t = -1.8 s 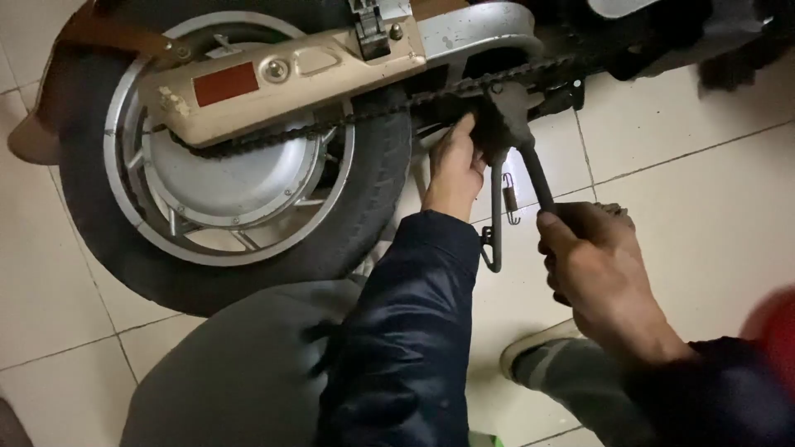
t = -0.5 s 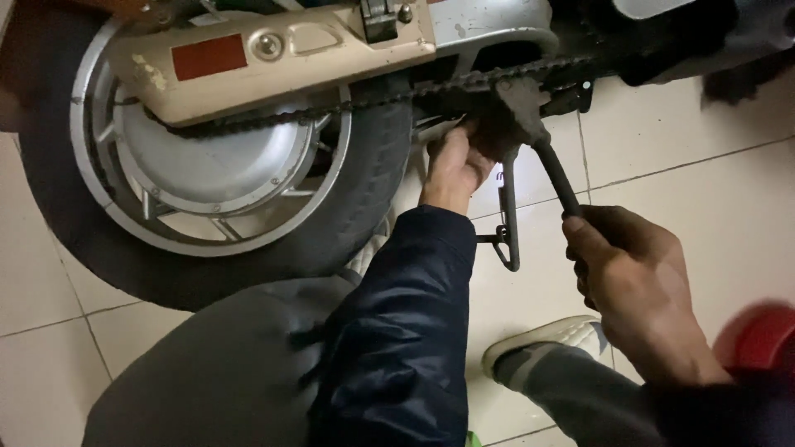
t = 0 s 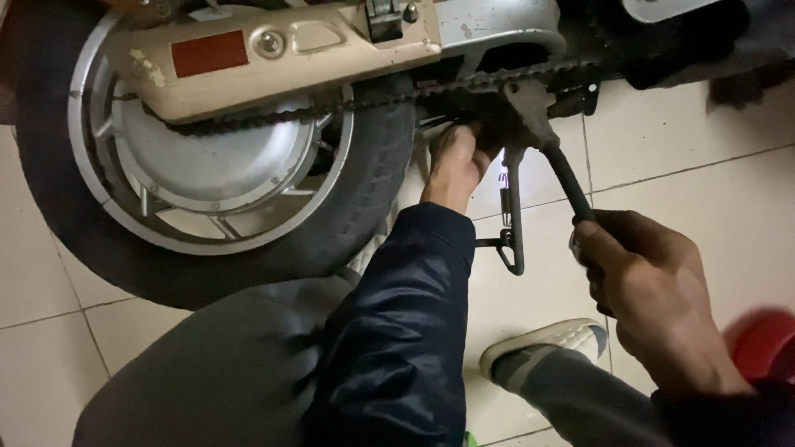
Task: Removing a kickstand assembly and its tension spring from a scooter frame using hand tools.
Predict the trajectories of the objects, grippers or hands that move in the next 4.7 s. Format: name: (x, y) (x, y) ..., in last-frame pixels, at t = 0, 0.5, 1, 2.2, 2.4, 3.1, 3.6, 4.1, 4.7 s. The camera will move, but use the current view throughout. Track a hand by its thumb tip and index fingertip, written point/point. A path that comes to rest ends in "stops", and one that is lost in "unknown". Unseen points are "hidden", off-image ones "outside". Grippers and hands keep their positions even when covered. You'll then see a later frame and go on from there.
left hand: (475, 136)/(482, 117) (473, 120)/(467, 135) (471, 124)/(479, 107) (462, 118)/(468, 122) (464, 120)/(468, 123) (457, 127)/(466, 138) (486, 131)/(469, 125) (461, 140)/(472, 122) (493, 128)/(483, 125)
right hand: (581, 226)/(569, 249) (582, 224)/(574, 243) (570, 228)/(563, 243) (568, 216)/(555, 231) (570, 217)/(556, 231) (564, 213)/(567, 242) (563, 215)/(565, 242) (583, 208)/(564, 223) (592, 205)/(575, 219)

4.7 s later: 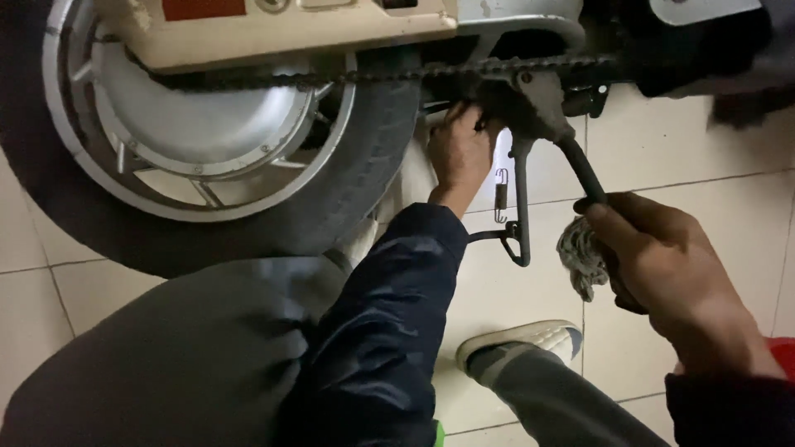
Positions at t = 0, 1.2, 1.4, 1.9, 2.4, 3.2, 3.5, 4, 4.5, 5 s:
dark metal two-legged kickstand: (544, 144) (519, 151) (517, 155) (508, 156) (518, 153) (542, 199) (542, 221) (482, 235) (489, 244) (486, 243)
metal pivot pin: hidden hidden hidden hidden hidden (457, 134) (460, 127) (512, 166) (621, 278) (644, 349)
left hand: (497, 121)/(488, 117) (488, 117)/(478, 132) (481, 151)/(469, 130) (483, 126)/(476, 128) (492, 124)/(476, 130) (471, 130)/(464, 120) (471, 129)/(471, 121) (529, 168)/(527, 161) (639, 297)/(654, 270) (684, 376)/(650, 339)
right hand: (593, 208)/(573, 222) (525, 217)/(523, 245) (524, 222)/(507, 233) (513, 228)/(496, 243) (526, 225)/(511, 234) (552, 266)/(535, 272) (539, 279)/(531, 299) (492, 281)/(488, 282) (505, 279)/(509, 272) (525, 303)/(529, 291)

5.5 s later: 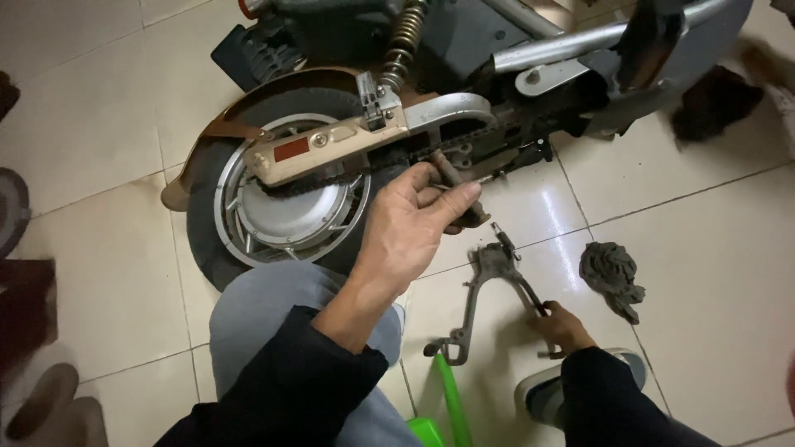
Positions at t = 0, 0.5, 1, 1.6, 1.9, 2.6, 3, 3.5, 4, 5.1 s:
metal pivot pin: (458, 186) (495, 197) (597, 275) (606, 266) (605, 263) (610, 264) (607, 266) (607, 268) (611, 273) hidden
left hand: (475, 187)/(469, 182) (508, 203)/(510, 195) (558, 288)/(574, 261) (567, 256)/(568, 249) (560, 246)/(570, 232) (566, 242)/(570, 231) (560, 241)/(573, 237) (579, 272)/(580, 250) (515, 222)/(521, 222) (461, 158)/(460, 165)
right hand: (527, 319)/(538, 307) (538, 174)/(532, 159) (645, 282)/(639, 252) (645, 298)/(651, 267) (641, 296)/(646, 266) (649, 296)/(649, 277) (649, 291)/(639, 281) (655, 280)/(628, 297) (642, 283)/(650, 273) unknown

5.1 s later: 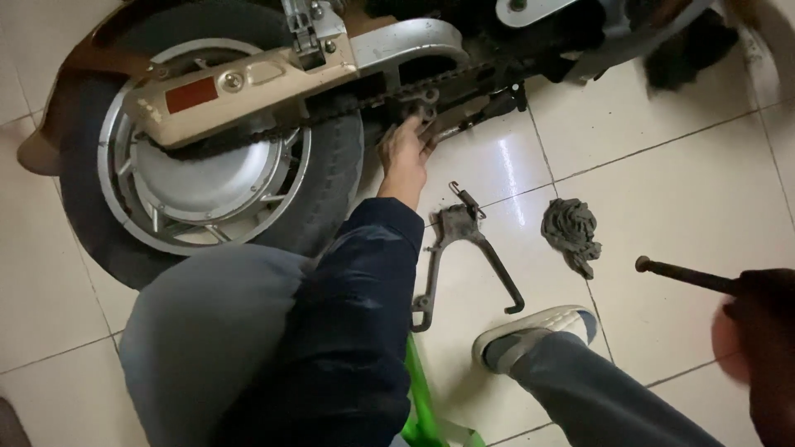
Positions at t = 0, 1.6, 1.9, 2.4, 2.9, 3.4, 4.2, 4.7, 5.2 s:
metal pivot pin: hidden hidden hidden hidden (568, 275) (550, 258) (517, 249) stops
left hand: (420, 108)/(420, 115) (433, 110)/(425, 116) (427, 125)/(422, 138) (442, 272)/(431, 274) (437, 278)/(429, 278) (431, 287)/(422, 287) (440, 278)/(428, 278) (439, 274)/(427, 275) (435, 256)/(429, 264)

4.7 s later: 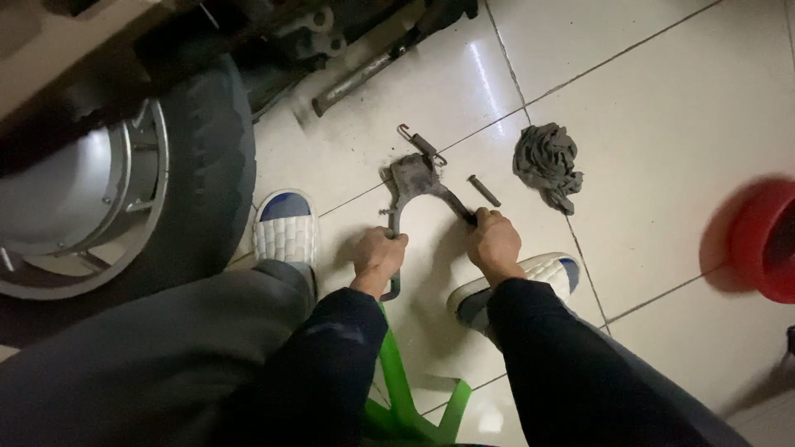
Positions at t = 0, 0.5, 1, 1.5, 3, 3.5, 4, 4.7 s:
dark metal two-legged kickstand: (421, 192) (412, 196) (397, 202) (399, 195) (396, 209) (426, 193) (420, 191) (413, 201)
metal pivot pin: (484, 191) (484, 191) (484, 191) (484, 191) (484, 191) (485, 191) (501, 172) (478, 215)
left hand: (401, 238)/(391, 237) (392, 221)/(389, 229) (331, 46)/(343, 51) (351, 45)/(347, 55) (421, 182)/(389, 186) (446, 182)/(396, 175) (456, 192)/(412, 182) (479, 210)/(463, 177)
right hand: (475, 232)/(478, 223) (452, 221)/(466, 226) (429, 225)/(441, 224) (420, 223)/(434, 223) (405, 222)/(407, 221) (490, 209)/(500, 199) (508, 184)/(506, 180) (491, 228)/(486, 218)

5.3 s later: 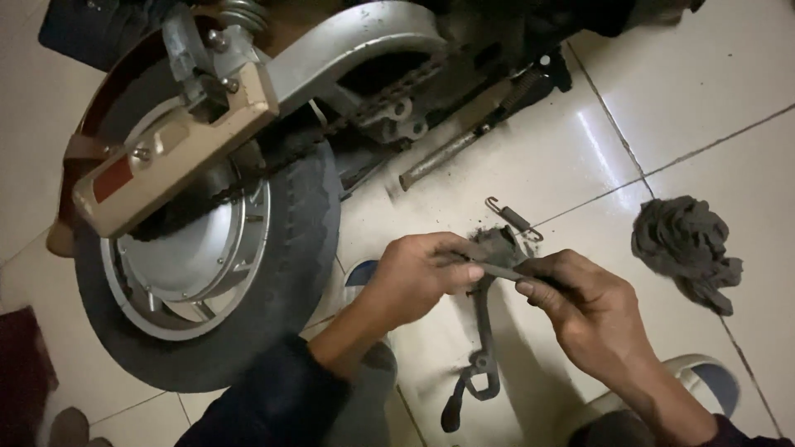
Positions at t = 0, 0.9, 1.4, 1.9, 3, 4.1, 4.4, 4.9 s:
dark metal two-legged kickstand: (492, 281) (492, 281) (492, 281) (492, 281) (502, 272) stops
metal pivot pin: (494, 269) (421, 158) (431, 159) (431, 147) (419, 132) (419, 127) stops
left hand: (477, 270)/(482, 254) (420, 181)/(419, 172) (429, 175)/(430, 167) (428, 152)/(438, 142) (365, 130)/(423, 131) (394, 114)/(417, 120) (397, 116)/(413, 119) (395, 110)/(400, 109)
right hand: (522, 286)/(518, 274) (566, 260)/(560, 253) (567, 262)/(561, 261) (570, 270)/(564, 266) (552, 272)/(544, 275) (562, 269)/(556, 276) stops

